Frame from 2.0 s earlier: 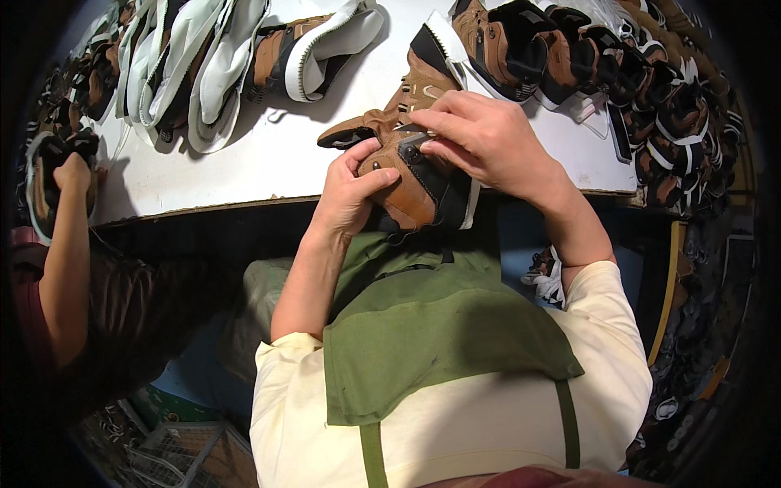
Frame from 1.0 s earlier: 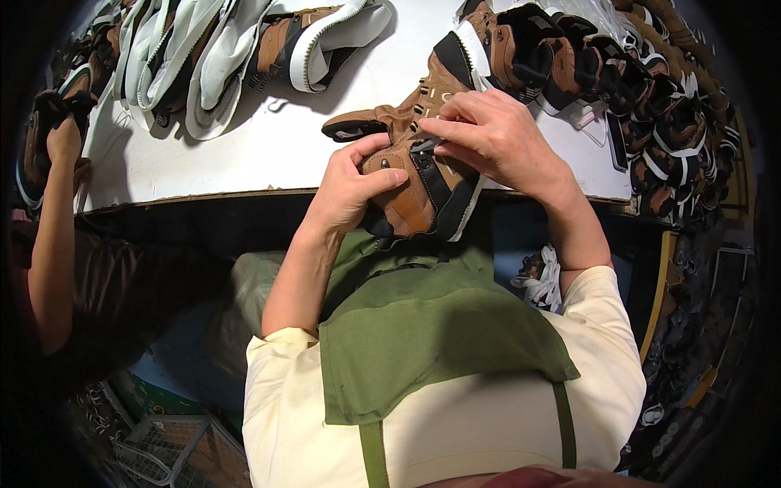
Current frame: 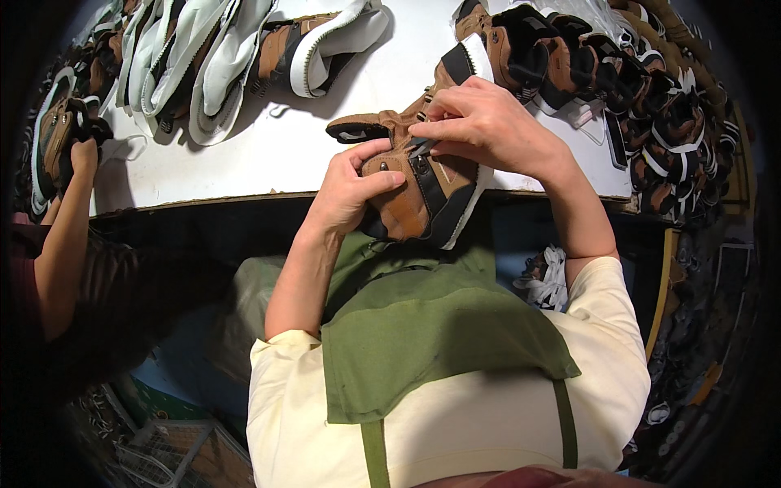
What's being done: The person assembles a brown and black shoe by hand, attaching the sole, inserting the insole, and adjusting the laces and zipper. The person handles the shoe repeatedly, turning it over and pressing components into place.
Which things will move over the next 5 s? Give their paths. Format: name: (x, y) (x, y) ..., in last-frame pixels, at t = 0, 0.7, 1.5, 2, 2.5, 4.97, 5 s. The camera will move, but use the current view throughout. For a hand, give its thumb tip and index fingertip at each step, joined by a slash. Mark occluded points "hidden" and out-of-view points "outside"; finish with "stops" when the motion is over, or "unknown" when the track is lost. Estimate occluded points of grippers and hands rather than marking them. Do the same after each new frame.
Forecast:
left hand: (401, 177)/(401, 145) (400, 177)/(396, 143) (395, 174)/(393, 144) (399, 175)/(398, 145) (400, 177)/(393, 145) (392, 172)/(382, 147) (392, 172)/(382, 148)
right hand: (437, 150)/(417, 133) (433, 156)/(412, 134) (429, 156)/(411, 131) (429, 155)/(414, 131) (431, 156)/(416, 131) (443, 142)/(425, 112) (443, 144)/(429, 116)

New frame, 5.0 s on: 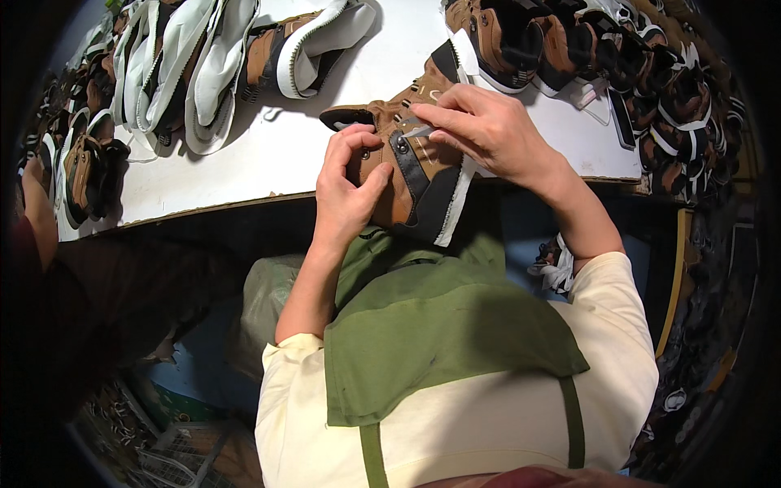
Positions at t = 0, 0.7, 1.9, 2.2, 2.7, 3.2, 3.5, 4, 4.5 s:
brown and black shoe upper: (415, 144) (416, 139) (414, 145) (418, 145) (432, 131) stops
small metal thread snips: (421, 127) (442, 129) (479, 143) (483, 123) (505, 104) (498, 87) (501, 81) (446, 155) (445, 154)
left hand: (387, 167)/(376, 143) (391, 164)/(387, 150) (379, 158)/(363, 141) (382, 155)/(373, 139) (413, 166)/(410, 143) (413, 155)/(412, 135) (412, 154)/(412, 132) (424, 163)/(419, 147) (429, 167)/(420, 157)
right hand: (436, 136)/(418, 107) (452, 147)/(449, 116) (459, 148)/(466, 132) (460, 136)/(460, 128) (484, 108)/(476, 108) (478, 93)/(470, 93) (493, 99)/(490, 80) (452, 175)/(458, 142) (450, 173)/(457, 145)

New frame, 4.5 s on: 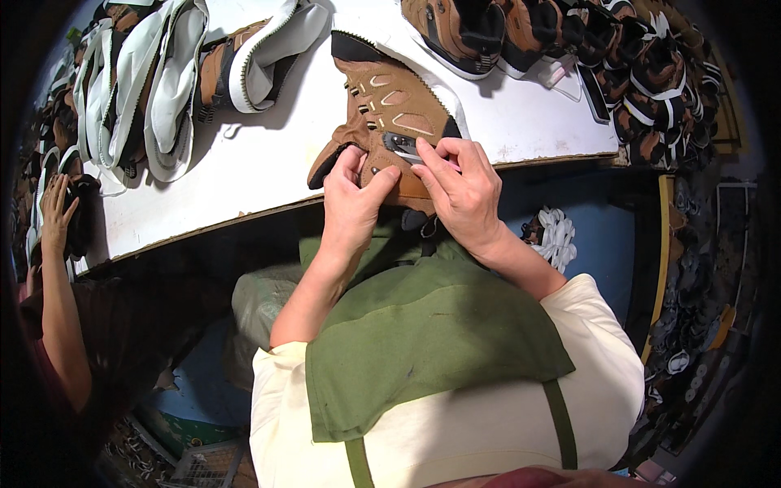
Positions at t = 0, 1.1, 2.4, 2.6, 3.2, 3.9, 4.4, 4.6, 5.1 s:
small metal thread snips: (410, 152) (410, 155) (468, 126) (459, 120) (461, 116) (467, 117) (479, 104) (473, 98) (469, 97)
left hand: (394, 168)/(385, 158) (396, 167)/(388, 154) (395, 170)/(361, 146) (397, 170)/(367, 146) (400, 216)/(394, 214) (376, 153)/(380, 142) (395, 190)/(382, 170) (371, 169)/(368, 153) (376, 151)/(382, 138)
right hand: (417, 171)/(421, 142) (420, 167)/(418, 144) (445, 129)/(459, 102) (431, 118)/(441, 115) (433, 125)/(435, 121) (440, 130)/(443, 120) (457, 116)/(455, 105) (452, 113)/(450, 102) (447, 112)/(444, 101)

